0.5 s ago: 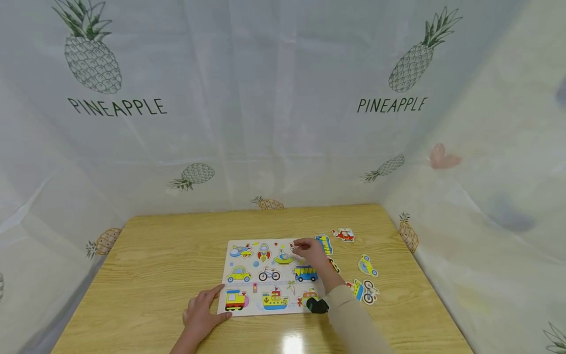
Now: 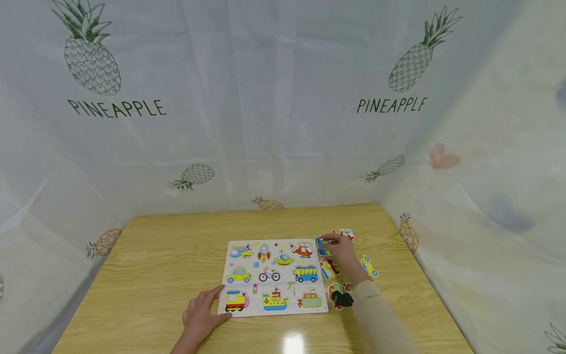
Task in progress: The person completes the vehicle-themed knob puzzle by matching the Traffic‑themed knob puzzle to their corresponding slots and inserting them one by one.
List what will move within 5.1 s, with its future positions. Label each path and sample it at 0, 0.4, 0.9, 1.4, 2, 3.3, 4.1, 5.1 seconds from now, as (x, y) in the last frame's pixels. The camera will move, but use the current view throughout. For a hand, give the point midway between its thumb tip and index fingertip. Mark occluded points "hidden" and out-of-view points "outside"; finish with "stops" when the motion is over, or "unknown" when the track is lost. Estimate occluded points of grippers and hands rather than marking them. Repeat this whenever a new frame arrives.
red helicopter puzzle piece: (346, 234) (346, 234) (342, 235) (343, 237) (343, 241) (340, 245) (316, 244) (301, 248)
right hand: (325, 244) (340, 243) (346, 240) (346, 241) (347, 246) (346, 253) (320, 248) (302, 250)

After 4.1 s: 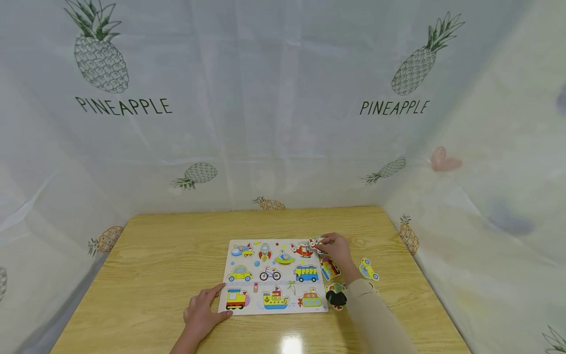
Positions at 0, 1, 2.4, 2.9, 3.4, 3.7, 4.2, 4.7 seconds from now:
red helicopter puzzle piece: (317, 244) (302, 248) stops
right hand: (320, 248) (303, 250) (301, 252) (301, 253) (308, 250) (319, 255) (342, 263) (364, 269)

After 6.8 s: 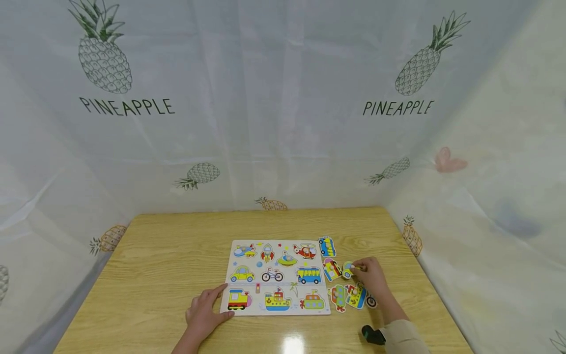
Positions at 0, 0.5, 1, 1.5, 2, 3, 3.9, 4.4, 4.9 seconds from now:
yellow car puzzle piece: (350, 269) (329, 274) (303, 274) (280, 270) (259, 272) (241, 273) stops
right hand: (355, 272) (335, 278) (308, 277) (283, 275) (261, 277) (241, 277) stops

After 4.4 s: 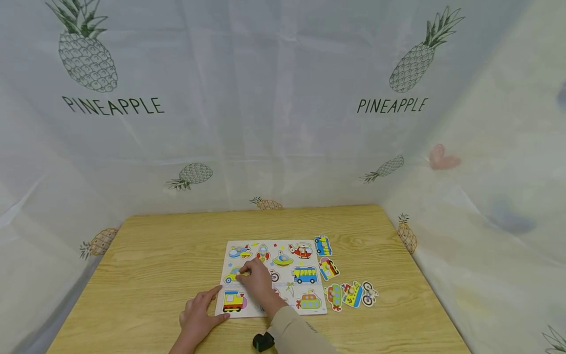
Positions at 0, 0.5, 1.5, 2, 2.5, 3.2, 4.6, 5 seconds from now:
right hand: (236, 279) (236, 281) (269, 270) (300, 280) (338, 284) (363, 293) (379, 297) (376, 295)

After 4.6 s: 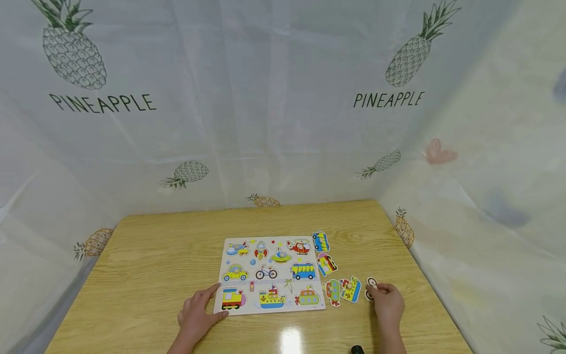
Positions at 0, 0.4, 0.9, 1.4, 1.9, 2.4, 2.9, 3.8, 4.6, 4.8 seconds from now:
bicycle puzzle piece: (371, 289) (367, 289) (356, 279) (321, 276) (293, 274) (273, 270) (265, 268) stops
right hand: (377, 292) (374, 290) (362, 280) (323, 278) (291, 278) (271, 271) (263, 267) (261, 275) stops

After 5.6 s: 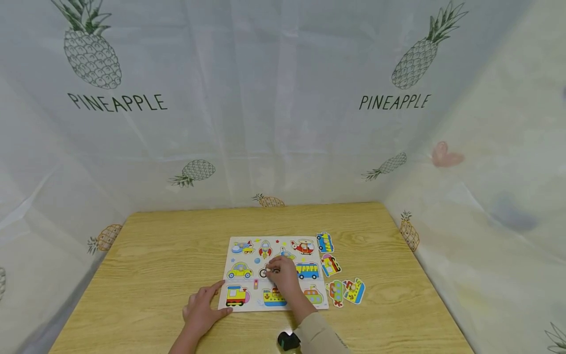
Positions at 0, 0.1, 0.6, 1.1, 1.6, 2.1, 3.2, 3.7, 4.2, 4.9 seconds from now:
blue and yellow bus puzzle piece: (325, 243) (325, 243) (325, 243) (325, 243) (325, 241) (324, 242) (326, 239) (322, 243) (311, 255) (305, 266)
right hand: (264, 274) (264, 274) (284, 263) (312, 251) (324, 246) (327, 245) (330, 242) (327, 245) (316, 258) (310, 270)

